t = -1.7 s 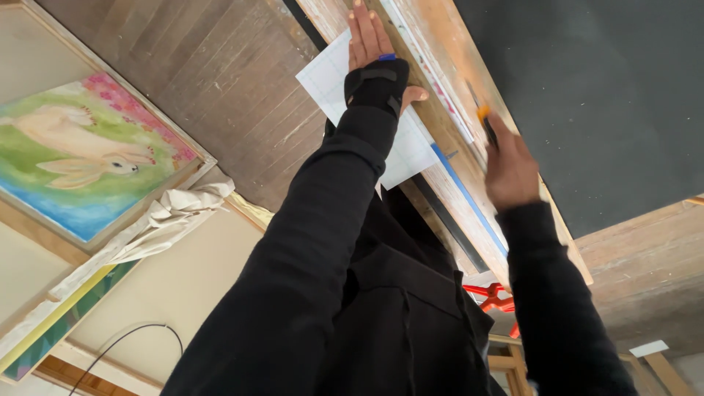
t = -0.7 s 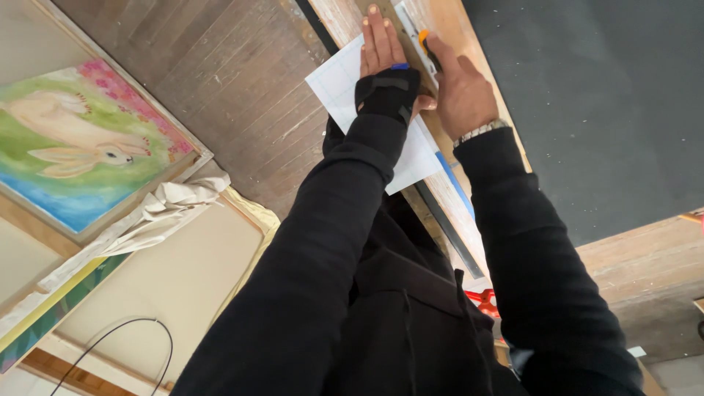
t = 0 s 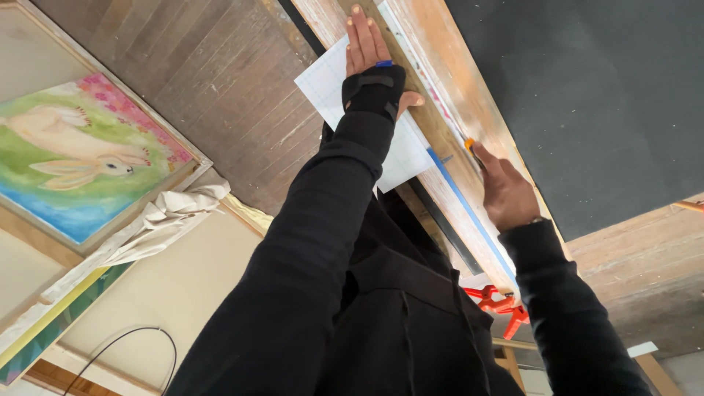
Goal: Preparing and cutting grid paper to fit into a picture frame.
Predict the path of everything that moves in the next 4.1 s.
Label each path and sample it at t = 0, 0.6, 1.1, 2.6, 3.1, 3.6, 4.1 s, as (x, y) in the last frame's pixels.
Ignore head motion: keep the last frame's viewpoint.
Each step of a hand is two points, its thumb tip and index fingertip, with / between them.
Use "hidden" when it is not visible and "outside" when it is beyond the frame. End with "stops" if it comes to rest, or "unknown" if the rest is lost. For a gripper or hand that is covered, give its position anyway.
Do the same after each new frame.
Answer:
orange and black utility knife: (476, 156) (516, 203) (429, 52) (505, 211) (460, 107) (413, 38) (435, 82)
right hand: (483, 172)/(478, 144) (518, 214)/(520, 190) (441, 82)/(438, 41) (513, 228)/(509, 198) (465, 133)/(466, 95) (419, 62)/(414, 17) (443, 105)/(436, 70)

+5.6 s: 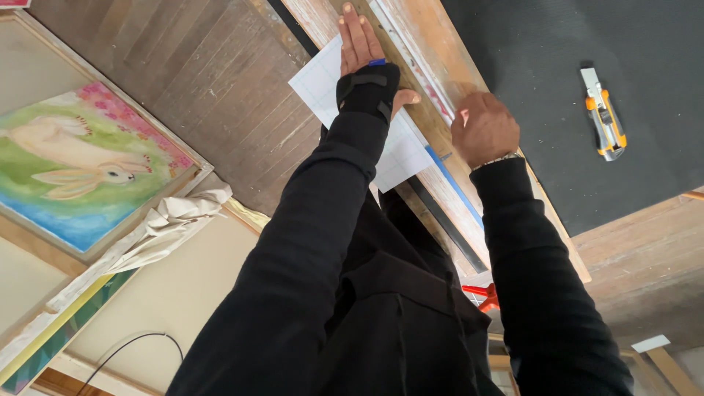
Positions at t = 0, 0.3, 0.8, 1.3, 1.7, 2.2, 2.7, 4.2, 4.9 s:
white grid paper sheet: (351, 112) (351, 112) (351, 112) (351, 112) (351, 112) (351, 112) (370, 137) (438, 192) (426, 172)
thin white paper strip: (419, 59) (420, 60) (425, 61) (481, 44) hidden hidden hidden hidden outside
left hand: (425, 98)/(359, 17) (423, 100)/(359, 18) (421, 97)/(357, 16) (416, 101)/(355, 24) (408, 109)/(363, 28) (371, 73)/(402, 37) (397, 41)/(405, 25) (482, 214)/(500, 199) (444, 351)/(486, 306)
right hand: (458, 113)/(464, 113) (459, 114)/(463, 113) (459, 115)/(465, 112) (525, 103)/(527, 98) (562, 121)/(562, 120) (394, 229)/(392, 228) (397, 203)/(389, 194) (440, 298)/(447, 290) (508, 335)/(537, 335)

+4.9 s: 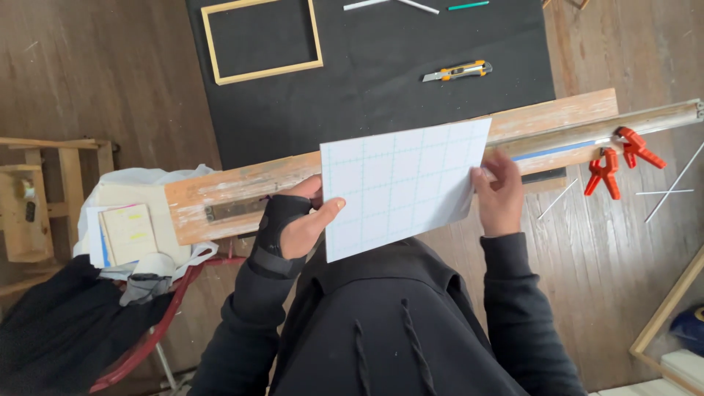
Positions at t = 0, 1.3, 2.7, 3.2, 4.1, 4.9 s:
white grid paper sheet: (403, 185) (408, 186) (401, 183) (400, 164) (380, 154) (415, 151)
left hand: (339, 201)/(345, 180) (331, 193)/(335, 181) (319, 192)/(324, 176) (314, 185)/(320, 174) (313, 194)/(314, 182) (345, 207)/(334, 167)
right hand: (475, 172)/(488, 152) (453, 153)/(479, 114) (487, 130)/(486, 119) (468, 171)/(462, 166) (456, 187)/(455, 168) (473, 181)/(467, 173)

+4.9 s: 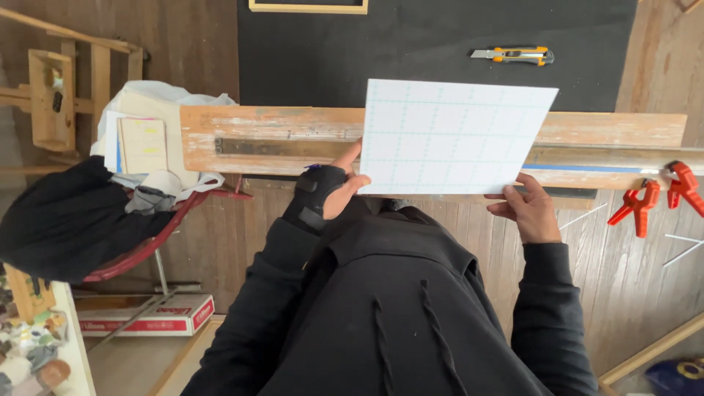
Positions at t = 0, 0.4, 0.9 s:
white grid paper sheet: (452, 137) (455, 139) (427, 78)
left hand: (365, 180)/(365, 136) (374, 178)/(372, 140) (360, 125)/(358, 111)

